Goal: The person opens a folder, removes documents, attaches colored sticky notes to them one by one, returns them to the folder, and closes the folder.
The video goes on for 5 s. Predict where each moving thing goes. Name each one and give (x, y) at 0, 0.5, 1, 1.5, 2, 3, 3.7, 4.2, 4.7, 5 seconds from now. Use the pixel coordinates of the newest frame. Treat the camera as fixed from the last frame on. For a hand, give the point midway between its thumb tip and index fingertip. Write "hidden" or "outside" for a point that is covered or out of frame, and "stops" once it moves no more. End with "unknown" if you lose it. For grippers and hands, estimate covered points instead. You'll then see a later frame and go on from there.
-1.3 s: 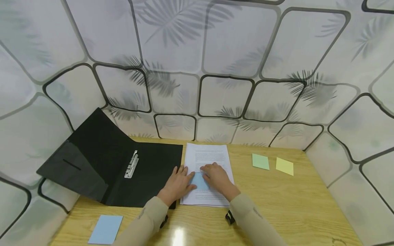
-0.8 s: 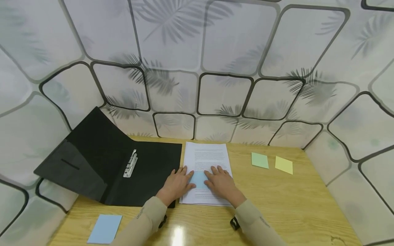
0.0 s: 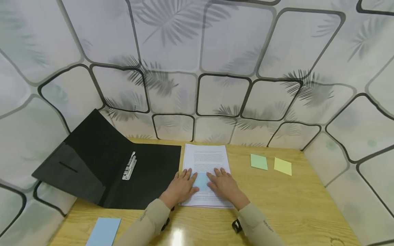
green sticky note pad: (259, 162) (259, 162) (259, 162) (258, 159) (256, 161) (232, 165) (209, 170) (200, 175) (199, 182) (198, 186)
right hand: (208, 178) (215, 173) (251, 159) (255, 161) (254, 162) (230, 166) (207, 172) (203, 178) (201, 185) (203, 182)

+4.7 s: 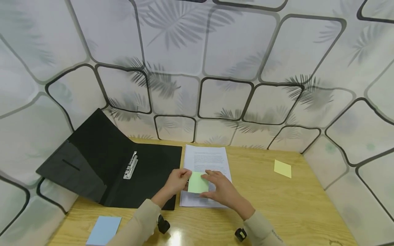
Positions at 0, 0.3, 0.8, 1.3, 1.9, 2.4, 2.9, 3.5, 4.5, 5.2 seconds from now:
green sticky note pad: (198, 182) (198, 186) (200, 188) (199, 192) (188, 199) (161, 220) (146, 228) stops
single green sticky note: hidden (198, 178) (199, 177) (201, 175) (207, 168) (212, 169) (213, 170) (211, 171) (208, 172) (198, 175)
left hand: (193, 174) (193, 174) (192, 175) (194, 181) (184, 188) (158, 207) (140, 216) (136, 215) (170, 183) (190, 170)
right hand: (201, 185) (203, 182) (207, 177) (209, 180) (212, 175) (217, 175) (218, 176) (216, 176) (213, 177) (206, 178)

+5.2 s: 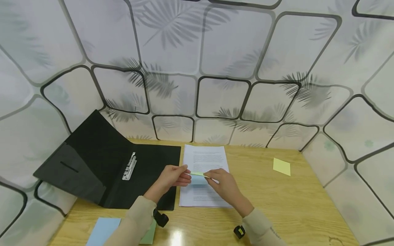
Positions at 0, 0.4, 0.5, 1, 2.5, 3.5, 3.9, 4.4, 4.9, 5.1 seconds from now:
single green sticky note: (198, 174) (199, 178) (199, 178) (210, 182) (216, 175) stops
left hand: (189, 170) (193, 172) (194, 173) (204, 177) (209, 174) (209, 174) (211, 173) (211, 173) (214, 194) (214, 198)
right hand: (205, 177) (207, 175) (208, 172) (212, 174) (218, 167) (220, 170) (224, 171) stops

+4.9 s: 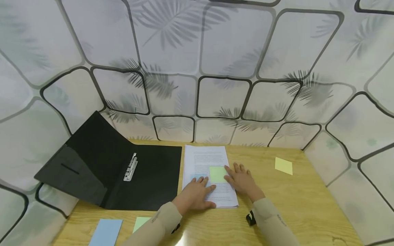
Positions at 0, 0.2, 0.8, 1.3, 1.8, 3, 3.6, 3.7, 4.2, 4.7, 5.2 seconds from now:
printed top sheet of paper: (208, 173) (208, 173) (208, 171) (206, 166) (186, 158) (155, 166) (156, 168) stops
left hand: (216, 195) (215, 198) (214, 192) (203, 176) (174, 165) (138, 189) (146, 182) (154, 180) (189, 187) stops

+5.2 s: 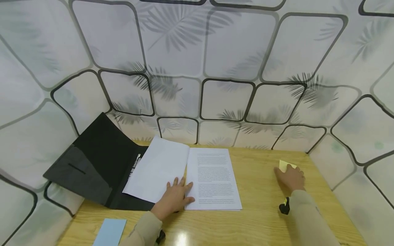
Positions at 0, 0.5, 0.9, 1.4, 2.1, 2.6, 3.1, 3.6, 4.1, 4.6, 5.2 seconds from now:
yellow sticky note pad: (286, 165) (284, 167) (279, 168) (265, 169) (225, 174) (211, 176) (199, 183) (199, 186) (198, 192) (201, 191) (201, 195)
single yellow sticky note: hidden hidden hidden hidden hidden hidden hidden hidden (198, 182) (202, 179) (206, 173)
right hand: (282, 166) (282, 168) (278, 170) (264, 170) (226, 176) (209, 179) (202, 188) (202, 191) (205, 187) (209, 180) (216, 173)

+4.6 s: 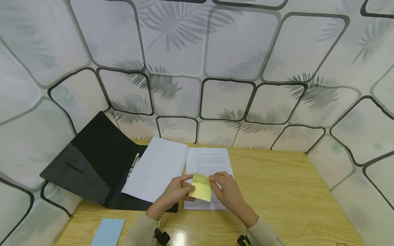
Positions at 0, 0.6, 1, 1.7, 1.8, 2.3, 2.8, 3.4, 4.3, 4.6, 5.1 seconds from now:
yellow sticky note pad: (201, 191) (200, 195) (184, 213) (179, 227) stops
single yellow sticky note: (201, 179) (205, 173) (218, 166) (215, 171) (214, 171) (213, 171) (208, 171) (205, 175) (208, 175) (211, 179) (212, 179)
left hand: (195, 180) (195, 189) (180, 208) (173, 221) (173, 220) (172, 223) (185, 192) (199, 174) (200, 172) (204, 177) (207, 182)
right hand: (209, 180) (216, 173) (225, 170) (222, 174) (221, 174) (220, 174) (215, 174) (212, 177) (214, 167) (214, 170) (214, 171)

